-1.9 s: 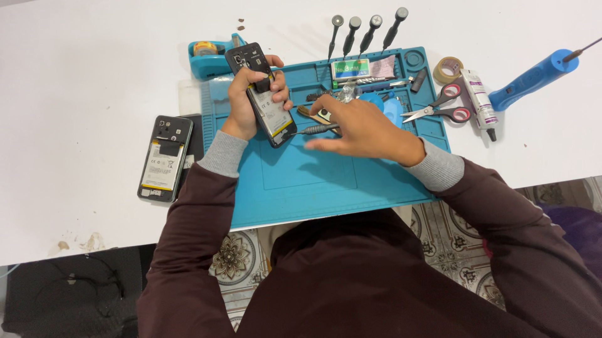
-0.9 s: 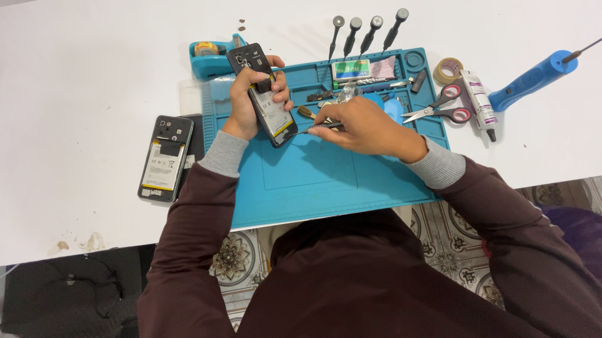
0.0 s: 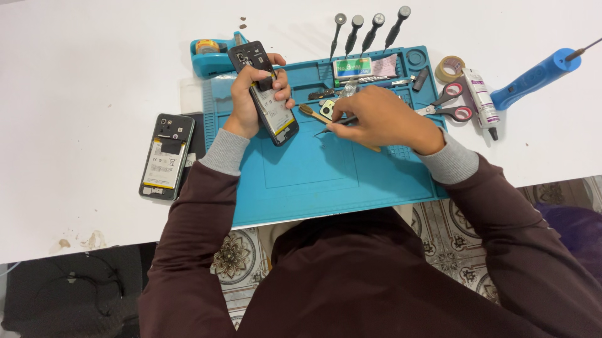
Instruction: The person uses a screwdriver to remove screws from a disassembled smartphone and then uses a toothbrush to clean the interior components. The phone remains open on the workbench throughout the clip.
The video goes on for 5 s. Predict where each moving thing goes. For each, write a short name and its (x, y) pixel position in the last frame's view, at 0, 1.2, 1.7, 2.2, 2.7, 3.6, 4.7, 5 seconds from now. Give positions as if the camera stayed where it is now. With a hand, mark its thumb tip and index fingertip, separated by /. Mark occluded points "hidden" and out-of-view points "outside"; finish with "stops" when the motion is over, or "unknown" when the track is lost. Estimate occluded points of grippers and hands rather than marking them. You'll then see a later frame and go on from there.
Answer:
dark gray ribbed precision screwdriver: (342, 123) (355, 140) (355, 139) (356, 138) (355, 137) (359, 141) (320, 134) (320, 134)
right hand: (332, 131)/(339, 125) (357, 147)/(334, 142) (357, 147)/(332, 142) (358, 145)/(336, 142) (357, 145)/(325, 136) (360, 149)/(332, 136) (317, 147)/(305, 133) (309, 140)/(319, 137)

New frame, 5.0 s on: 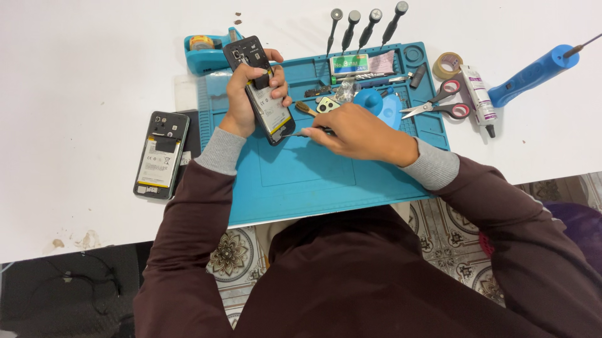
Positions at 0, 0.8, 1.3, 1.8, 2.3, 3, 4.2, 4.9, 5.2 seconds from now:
dark gray ribbed precision screwdriver: (317, 131) (315, 134) (315, 132) (316, 130) (316, 130) (329, 121) (327, 122) (319, 126) (327, 123)
left hand: (258, 69)/(279, 61) (228, 50)/(278, 62) (229, 48)/(277, 62) (231, 48)/(277, 61) (233, 49)/(277, 62) stops
right hand: (306, 138)/(316, 135) (304, 145)/(304, 124) (309, 146)/(306, 112) (308, 143)/(305, 104) (312, 142)/(306, 104) (320, 136)/(320, 125) (317, 133)/(320, 124) (313, 138)/(313, 127) (319, 136)/(319, 124)

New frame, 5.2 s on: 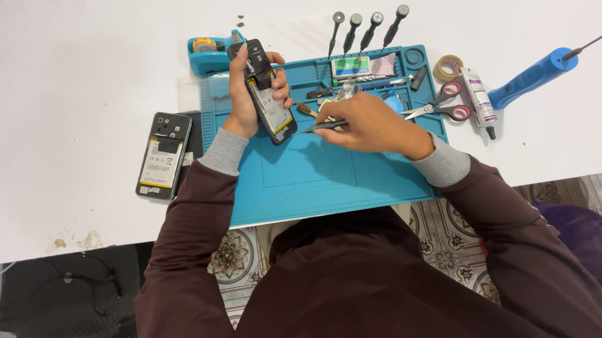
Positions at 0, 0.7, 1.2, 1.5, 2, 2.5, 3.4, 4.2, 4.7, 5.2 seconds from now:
dark gray ribbed precision screwdriver: (328, 125) (347, 136) (346, 136) (345, 135) (346, 136) (351, 137) hidden hidden (325, 129) (313, 132)
left hand: (239, 51)/(279, 65) (239, 50)/(280, 64) (239, 51)/(279, 64) (240, 51)/(279, 64) (239, 51)/(279, 65) (239, 51)/(279, 64) (240, 52)/(279, 64) (241, 52)/(280, 63) (239, 52)/(279, 64) (243, 68)/(288, 60)
right hand: (321, 137)/(321, 126) (345, 140)/(322, 139) (344, 137)/(324, 134) (343, 138)/(325, 136) (343, 140)/(328, 138) (350, 142)/(336, 141) (340, 147)/(328, 143) (337, 142)/(333, 142) (319, 138)/(305, 117) (311, 142)/(305, 128)

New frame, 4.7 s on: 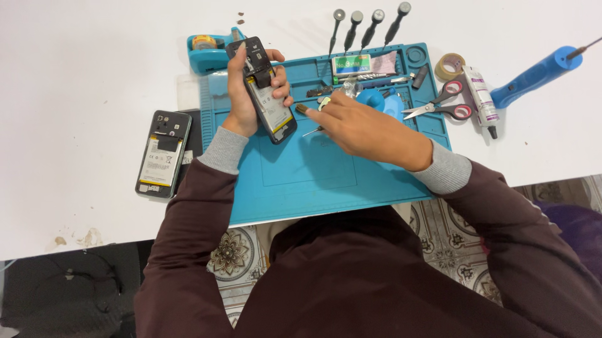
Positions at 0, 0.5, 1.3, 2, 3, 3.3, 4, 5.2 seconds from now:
dark gray ribbed precision screwdriver: (325, 128) (313, 131) (314, 139) (314, 136) (318, 135) (316, 137) (317, 133) (309, 145)
left hand: (239, 50)/(280, 62) (243, 66)/(289, 58) (250, 56)/(286, 64) (250, 56)/(284, 66) (259, 60)/(287, 66) (259, 60)/(287, 65) (258, 60)/(287, 65) (252, 56)/(285, 65)
right hand: (319, 136)/(305, 115) (311, 140)/(306, 126) (301, 148)/(302, 137) (302, 147)/(301, 133) (304, 147)/(311, 136) (308, 150)/(303, 137) (305, 144)/(304, 134) (300, 159)/(301, 136)

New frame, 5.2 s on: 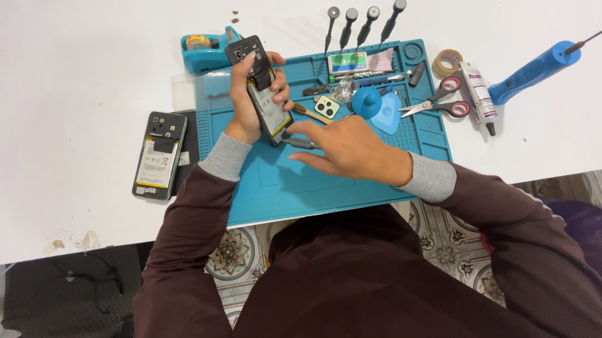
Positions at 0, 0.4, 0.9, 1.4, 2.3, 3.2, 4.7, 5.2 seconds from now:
dark gray ribbed precision screwdriver: (306, 145) (309, 138) (312, 135) (313, 132) (314, 131) (335, 119) (350, 128) (354, 135)
right hand: (297, 159)/(298, 135) (299, 152)/(307, 137) (306, 153)/(302, 124) (309, 148)/(316, 130) (307, 147)/(303, 108) (327, 133)/(328, 118) (356, 134)/(335, 130) (360, 135)/(331, 136)

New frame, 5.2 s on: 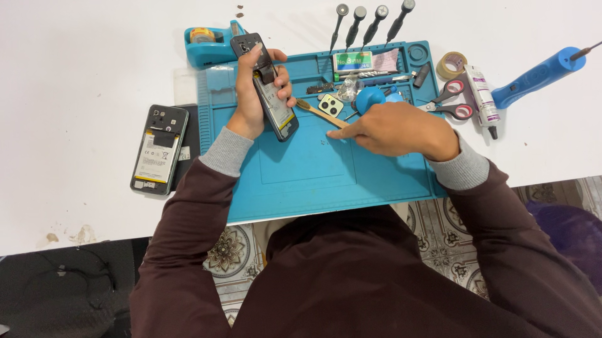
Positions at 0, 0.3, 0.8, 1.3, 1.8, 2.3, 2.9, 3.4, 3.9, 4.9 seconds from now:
dark gray ribbed precision screwdriver: (356, 135) (354, 136) (351, 134) (348, 131) (346, 134) (335, 121) (336, 125) (335, 118) (313, 137) (314, 141)
left hand: (253, 48)/(283, 61) (252, 48)/(282, 62) (251, 48)/(282, 61) (251, 48)/(282, 62) (252, 48)/(282, 61) (252, 48)/(282, 61) (252, 48)/(282, 61) (246, 50)/(286, 59) (244, 65)/(294, 53) (243, 51)/(289, 54)
right hand: (362, 135)/(333, 135) (360, 136)/(329, 138) (350, 137)/(329, 134) (344, 139)/(337, 130) (343, 140)/(321, 130) (324, 129)/(333, 125) (325, 137)/(328, 132) (327, 133)/(320, 115) (307, 149)/(299, 134) (301, 144)/(314, 143)

